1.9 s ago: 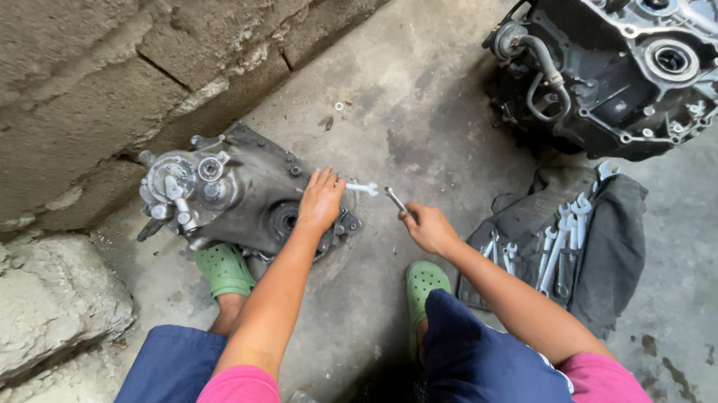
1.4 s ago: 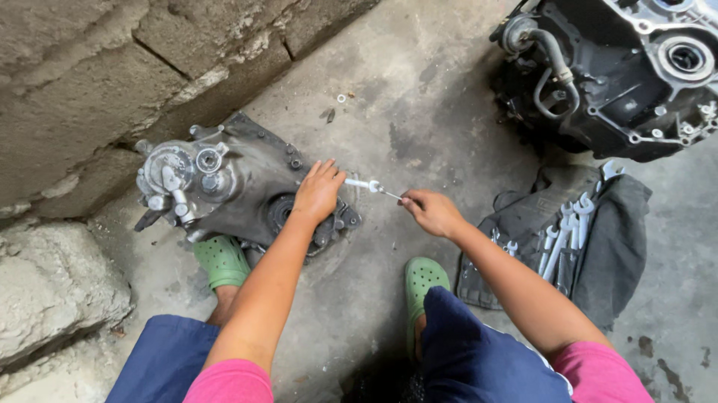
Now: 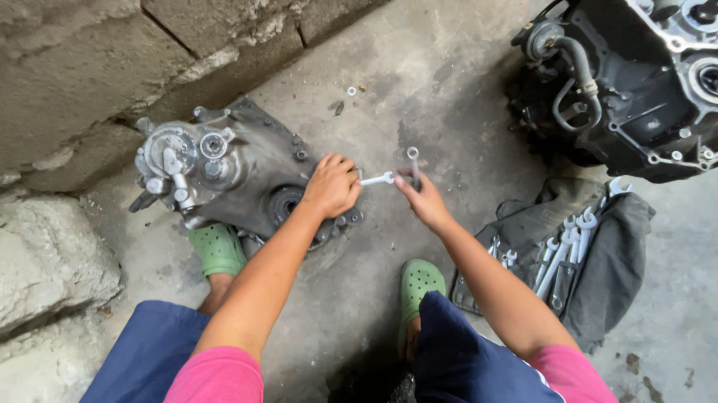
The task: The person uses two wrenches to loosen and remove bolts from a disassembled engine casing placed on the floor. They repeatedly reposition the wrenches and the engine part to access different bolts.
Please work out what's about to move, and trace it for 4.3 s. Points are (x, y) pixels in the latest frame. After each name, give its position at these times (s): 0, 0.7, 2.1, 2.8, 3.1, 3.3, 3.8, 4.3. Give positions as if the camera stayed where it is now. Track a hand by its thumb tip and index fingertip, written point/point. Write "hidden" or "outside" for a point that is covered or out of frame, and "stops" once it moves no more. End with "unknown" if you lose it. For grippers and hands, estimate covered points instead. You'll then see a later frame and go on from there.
silver combination wrench: (368, 181) (353, 165) (348, 164) (347, 166) (355, 165) stops
dark steel box-end wrench: (415, 177) (388, 159) (378, 147) (379, 153) (378, 153) (385, 157) (410, 174) (398, 193)
left hand: (359, 184)/(354, 183) (310, 193)/(308, 168) (335, 196)/(312, 173) (338, 203)/(310, 181) (358, 178)/(344, 151) (366, 169)/(353, 165) stops
right hand: (396, 179)/(400, 181) (366, 159)/(367, 169) (356, 159)/(367, 169) (352, 157)/(363, 170) (351, 157)/(366, 169) (380, 152)/(378, 153) (409, 175)/(406, 169) (399, 198)/(394, 188)

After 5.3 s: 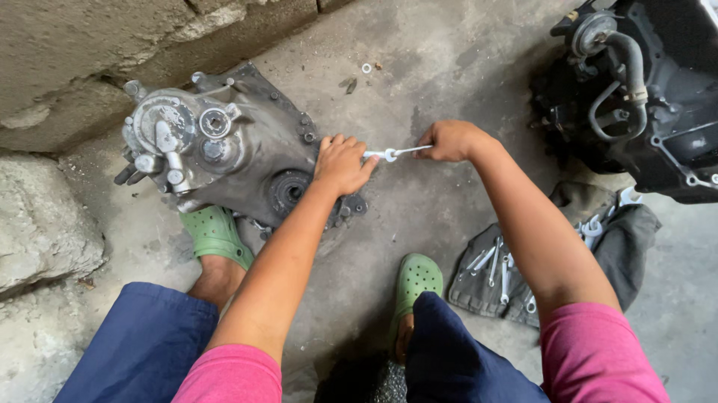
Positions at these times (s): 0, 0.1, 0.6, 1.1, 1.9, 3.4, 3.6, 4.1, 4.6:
dark steel box-end wrench: (426, 147) (425, 139) (423, 123) (431, 126) (429, 148) (430, 133) (427, 125) (417, 117) (428, 148)
right hand: (416, 158)/(419, 153) (420, 151)/(416, 145) (410, 149)/(419, 128) (409, 154)/(431, 135) (414, 157)/(437, 150) (415, 153)/(432, 140) (415, 149)/(424, 126) (416, 139)/(418, 122) (427, 158)/(434, 150)

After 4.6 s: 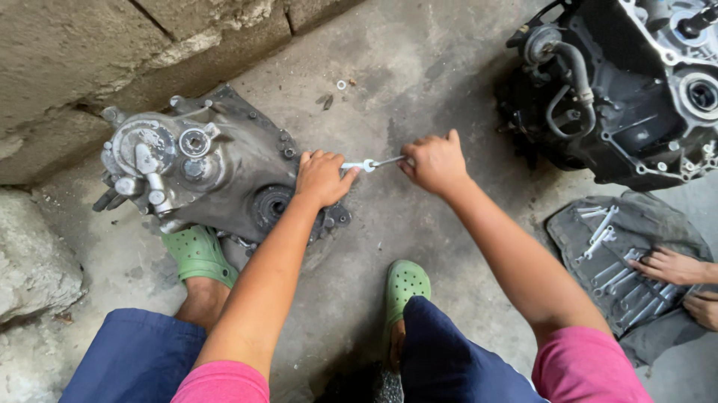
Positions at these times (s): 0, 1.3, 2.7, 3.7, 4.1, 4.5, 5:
silver combination wrench: (347, 166) (327, 182) (346, 180) (338, 178) stops
dark steel box-end wrench: (404, 158) (356, 185) (391, 191) (398, 183) (400, 185) stops
left hand: (358, 170)/(342, 166) (336, 207)/(331, 175) (357, 206)/(341, 160) (345, 209)/(336, 166) (345, 210)/(335, 166) (345, 207)/(335, 166) (348, 203)/(336, 164)
right hand: (403, 167)/(409, 160) (339, 188)/(343, 189) (385, 177)/(380, 177) (397, 188)/(398, 183) stops

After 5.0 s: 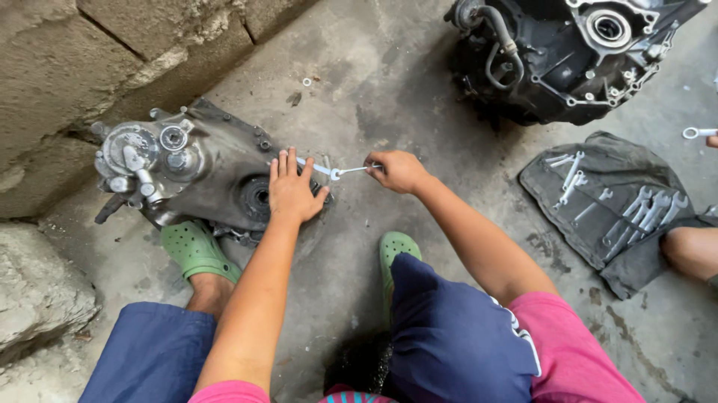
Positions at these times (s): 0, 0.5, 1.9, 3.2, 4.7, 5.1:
dark steel box-end wrench: (371, 167) (382, 159) (398, 158) (368, 174) (375, 175) (371, 158)
right hand: (365, 171)/(366, 165) (370, 161)/(374, 159) (394, 144)/(392, 157) (356, 176)/(352, 170) (368, 180)/(367, 175) (362, 169)/(359, 165)

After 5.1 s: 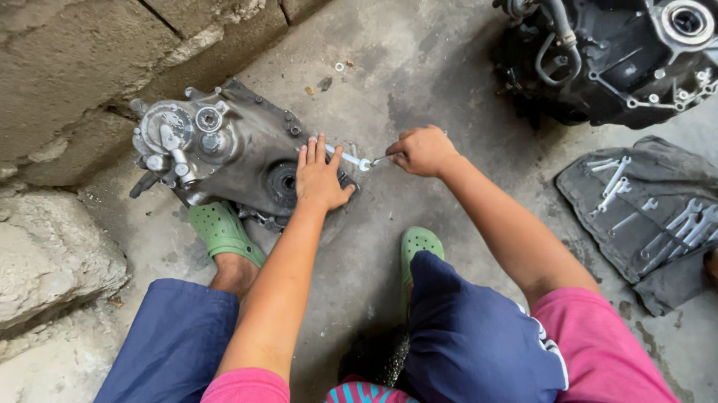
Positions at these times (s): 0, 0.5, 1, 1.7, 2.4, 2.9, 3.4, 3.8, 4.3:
dark steel box-end wrench: (403, 149) (414, 158) (406, 138) (380, 134) (413, 147) (383, 177) (390, 171) (386, 179) (394, 172)
left hand: (352, 189)/(338, 145) (353, 190)/(339, 145) (353, 191)/(339, 146) (353, 182)/(339, 145) (349, 177)/(341, 147) (348, 182)/(341, 147) (346, 171)/(338, 143) (360, 169)/(357, 155) (361, 162)/(356, 159)
right hand: (392, 160)/(390, 156) (394, 162)/(397, 162) (395, 155)/(399, 153) (375, 151)/(379, 147) (394, 154)/(402, 153) (367, 170)/(373, 177) (372, 171)/(381, 176) (369, 178)/(376, 181) (375, 170)/(384, 175)

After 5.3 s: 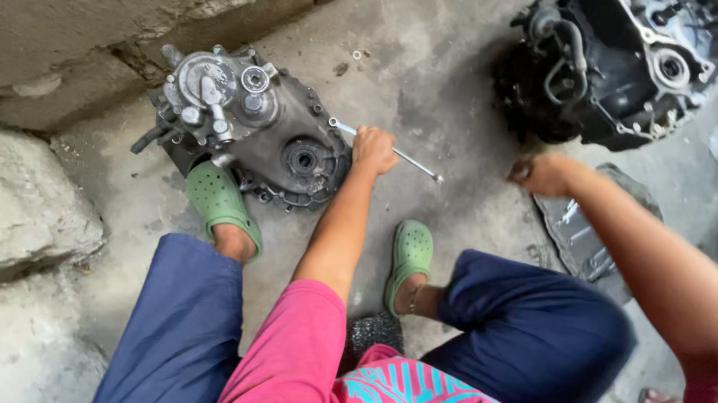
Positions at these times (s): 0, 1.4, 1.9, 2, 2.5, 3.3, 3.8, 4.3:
dark steel box-end wrench: (415, 163) (403, 165) (400, 166) (403, 166) (407, 168) (412, 168) (408, 164) (407, 159)
left hand: (394, 152)/(391, 147) (360, 142)/(352, 143) (363, 138)/(356, 113) (336, 103)/(320, 87) (280, 88)/(258, 70) (279, 86)/(260, 71) stops
right hand: (514, 181)/(505, 176) (447, 164)/(428, 179) (443, 168)/(425, 179) (441, 165)/(424, 178) (442, 164)/(429, 178) (436, 153)/(433, 170) (421, 166)/(419, 171) (401, 159)/(411, 162)

